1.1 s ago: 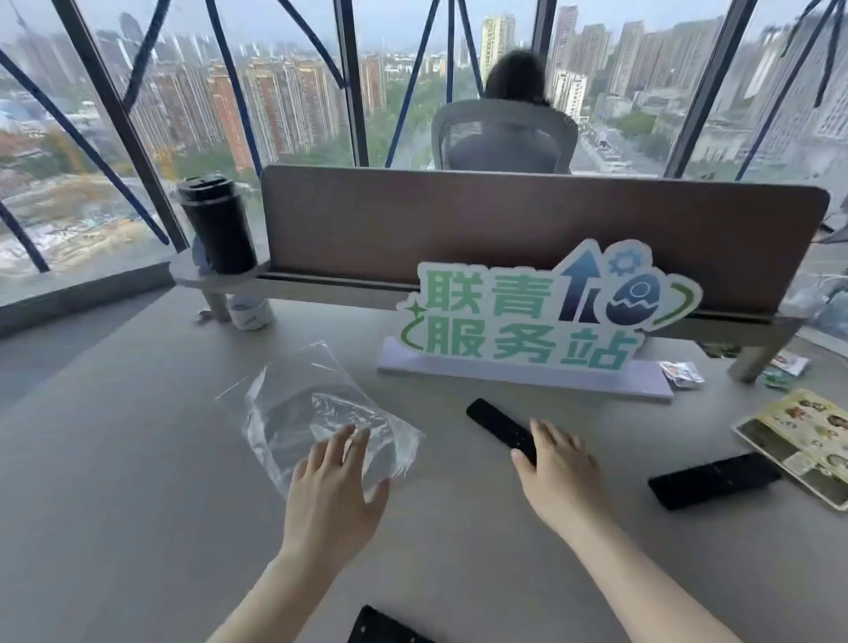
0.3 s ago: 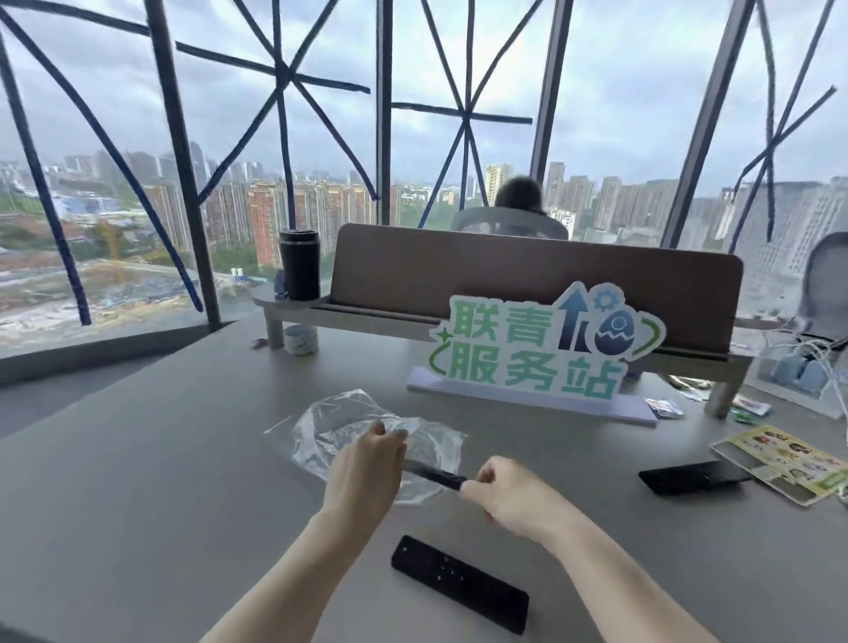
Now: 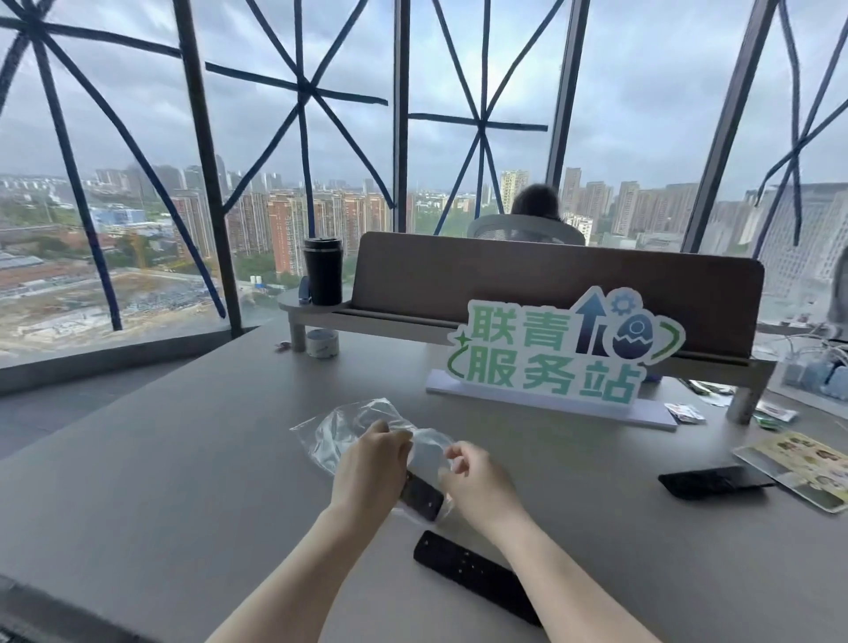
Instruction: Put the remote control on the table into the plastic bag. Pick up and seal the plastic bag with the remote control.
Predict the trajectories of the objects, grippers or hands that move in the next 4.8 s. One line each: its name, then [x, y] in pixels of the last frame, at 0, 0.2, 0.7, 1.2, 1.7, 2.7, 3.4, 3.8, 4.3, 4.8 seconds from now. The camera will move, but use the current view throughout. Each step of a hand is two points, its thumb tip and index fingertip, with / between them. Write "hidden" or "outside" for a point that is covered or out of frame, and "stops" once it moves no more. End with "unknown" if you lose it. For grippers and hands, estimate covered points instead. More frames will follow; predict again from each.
clear plastic zip bag: [371, 448] [378, 457] [404, 464] [496, 481] [492, 471] [484, 470] [468, 479] [533, 424] [585, 499] [650, 496]
slim black remote control: [408, 488] [408, 488] [408, 488] [536, 533] [491, 517] [502, 513] [471, 496] [486, 469] [509, 538] [544, 538]
black remote control with white markings: [480, 578] [480, 578] [546, 548] [561, 506] [510, 481] hidden [473, 471] [517, 466] [563, 554] [604, 541]
wide black remote control: [716, 481] [716, 481] [716, 481] [716, 481] [714, 481] [559, 507] [496, 476] [560, 485] [609, 593] [635, 598]
left hand: [404, 441]/[401, 457] [403, 446]/[403, 464] [438, 462]/[448, 468] [564, 445]/[576, 441] [519, 403]/[520, 420] [524, 441]/[521, 465] [429, 512]/[456, 490] [467, 325]/[469, 319] [486, 380]/[495, 380] [582, 358]/[586, 367]
right hand: [443, 470]/[440, 461] [491, 540]/[508, 534] [567, 551]/[584, 578] [594, 503]/[577, 507] [706, 473]/[712, 508] [586, 516]/[585, 544] [571, 497]/[564, 505] [632, 332]/[624, 341] [692, 380]/[700, 401] [598, 360]/[604, 349]

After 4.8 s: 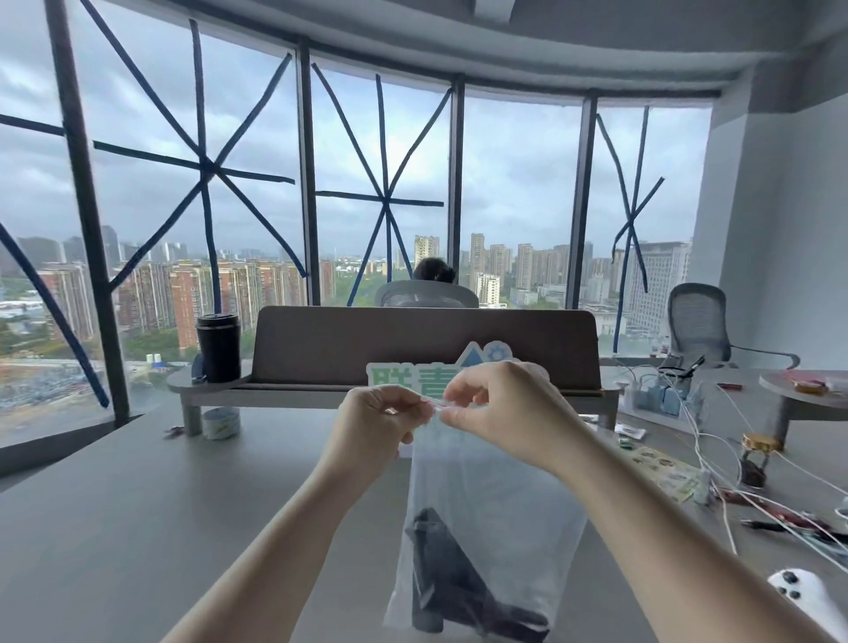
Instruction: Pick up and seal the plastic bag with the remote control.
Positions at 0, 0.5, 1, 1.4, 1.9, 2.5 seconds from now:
clear plastic zip bag: [488, 517] [477, 507] [445, 499] [389, 493] [323, 499] [234, 438]
slim black remote control: [425, 581] [415, 574] [384, 553] [324, 550] [268, 564] [225, 450]
black remote control with white markings: [457, 566] [448, 561] [415, 546] [357, 545] [302, 549] [240, 448]
wide black remote control: [493, 615] [476, 609] [440, 601] [380, 602] [320, 600] [246, 445]
left hand: [430, 407]/[431, 415] [433, 393]/[433, 405] [386, 382]/[387, 394] [316, 381]/[318, 386] [246, 389]/[251, 396] [173, 424]/[178, 425]
right hand: [434, 408]/[443, 399] [440, 392]/[449, 401] [469, 390]/[469, 400] [477, 401]/[485, 417] [400, 376]/[402, 393] [283, 430]/[283, 442]

